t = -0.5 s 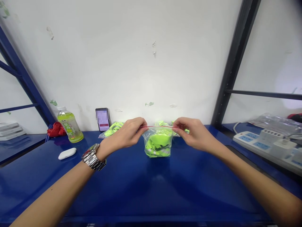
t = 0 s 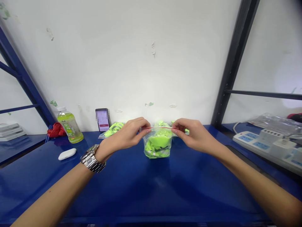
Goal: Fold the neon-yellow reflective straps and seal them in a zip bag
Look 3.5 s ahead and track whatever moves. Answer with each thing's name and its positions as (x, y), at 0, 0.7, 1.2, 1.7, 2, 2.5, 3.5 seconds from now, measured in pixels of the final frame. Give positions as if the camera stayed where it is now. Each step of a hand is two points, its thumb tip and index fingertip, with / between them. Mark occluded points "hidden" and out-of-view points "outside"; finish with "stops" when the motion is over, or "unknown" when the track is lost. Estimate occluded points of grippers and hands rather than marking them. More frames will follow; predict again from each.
clear zip bag of neon-yellow straps: (158, 143) (157, 144) (157, 144) (158, 147) (158, 147) (158, 149) (150, 155)
left hand: (150, 131)/(149, 131) (150, 131)/(148, 132) (153, 131)/(150, 134) (149, 133)/(152, 137) (154, 134)/(156, 137) (147, 144)/(155, 146) (132, 165)/(136, 171)
right hand: (174, 131)/(174, 133) (174, 131)/(174, 134) (173, 132)/(173, 135) (172, 135)/(170, 138) (171, 136)/(168, 140) (168, 142)/(164, 147) (170, 170)/(167, 173)

